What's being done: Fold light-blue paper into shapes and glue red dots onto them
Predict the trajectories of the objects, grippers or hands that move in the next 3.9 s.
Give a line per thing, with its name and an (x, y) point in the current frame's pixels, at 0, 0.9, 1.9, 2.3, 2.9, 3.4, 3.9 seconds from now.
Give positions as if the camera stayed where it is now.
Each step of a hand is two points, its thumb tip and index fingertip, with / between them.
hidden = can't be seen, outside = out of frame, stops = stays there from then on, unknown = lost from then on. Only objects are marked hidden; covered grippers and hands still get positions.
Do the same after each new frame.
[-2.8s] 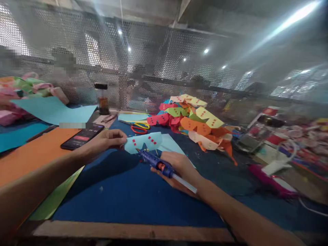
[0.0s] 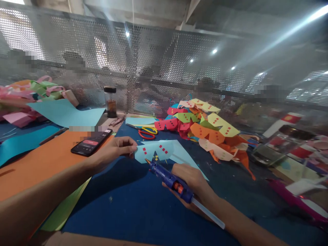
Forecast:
light-blue paper glasses with red dots: (154, 150) (154, 148) (153, 146) (152, 146) (147, 140) (147, 143) (148, 144)
blue hot glue gun: (172, 182) (177, 185) (168, 181) (170, 177) (178, 167) (176, 179) (174, 183)
left hand: (139, 147)/(137, 150) (139, 144)/(136, 148) (137, 143)/(136, 148) (137, 142)/(136, 147) (132, 139)/(131, 143) stops
right hand: (169, 185)/(174, 185) (173, 176)/(176, 185) (174, 171)/(177, 185) (175, 166)/(179, 182) (171, 167)/(177, 176) (170, 183)/(182, 188) (171, 187)/(181, 189)

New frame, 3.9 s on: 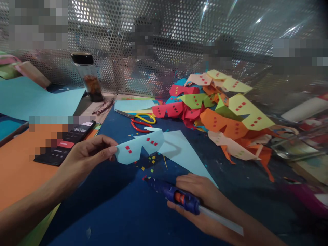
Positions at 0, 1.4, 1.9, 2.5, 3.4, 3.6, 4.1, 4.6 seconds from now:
light-blue paper glasses with red dots: (140, 146) (148, 159) stops
blue hot glue gun: (175, 195) (177, 207) (174, 206) (176, 208) (174, 209) (176, 212) (175, 207) (174, 206)
left hand: (117, 147)/(116, 150) (123, 158)/(123, 161) stops
right hand: (171, 203)/(183, 205) (177, 196)/(184, 209) (178, 201)/(182, 209) (179, 201)/(184, 211) (179, 207)/(182, 212) (177, 206)/(185, 213) (179, 201)/(183, 211) (177, 202)/(181, 210)

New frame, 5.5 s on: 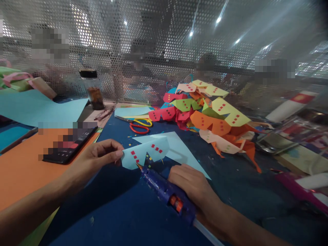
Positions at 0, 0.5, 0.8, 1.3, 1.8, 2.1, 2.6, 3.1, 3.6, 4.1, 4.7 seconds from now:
blue hot glue gun: (169, 195) (172, 196) (172, 193) (171, 194) (170, 196) (170, 196) (174, 196) (173, 193) (172, 194) (192, 189) (196, 160)
right hand: (171, 191)/(176, 196) (172, 190)/(178, 196) (172, 186)/(176, 194) (173, 186)/(176, 195) (170, 191)/(177, 198) (171, 190)/(176, 196) (169, 190)/(177, 198) (173, 186)/(177, 195) (175, 182)/(178, 194) (178, 179)/(179, 182) (195, 163)/(198, 155)

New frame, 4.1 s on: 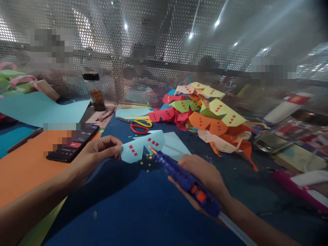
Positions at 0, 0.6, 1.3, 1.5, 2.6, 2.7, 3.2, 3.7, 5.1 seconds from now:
light-blue paper glasses with red dots: (143, 146) (142, 149) (144, 152) (145, 153) (160, 168) (158, 168) (151, 167) (148, 169) (140, 165)
blue hot glue gun: (190, 184) (198, 163) (214, 188) (221, 191) hidden hidden hidden hidden hidden
left hand: (124, 147)/(122, 151) (122, 149)/(120, 153) (124, 151)/(122, 154) (126, 153)/(125, 156) (136, 155)/(134, 158) (134, 154)/(132, 156) (127, 149)/(130, 147) (126, 146)/(132, 144) (133, 154)/(136, 151)
right hand: (176, 175)/(177, 178) (194, 161)/(196, 154) (200, 181)/(206, 173) (205, 184)/(211, 176) (198, 158)/(183, 158) (190, 160)/(181, 163) (181, 173)/(176, 170) (177, 175)/(173, 175) (158, 166)/(155, 165)

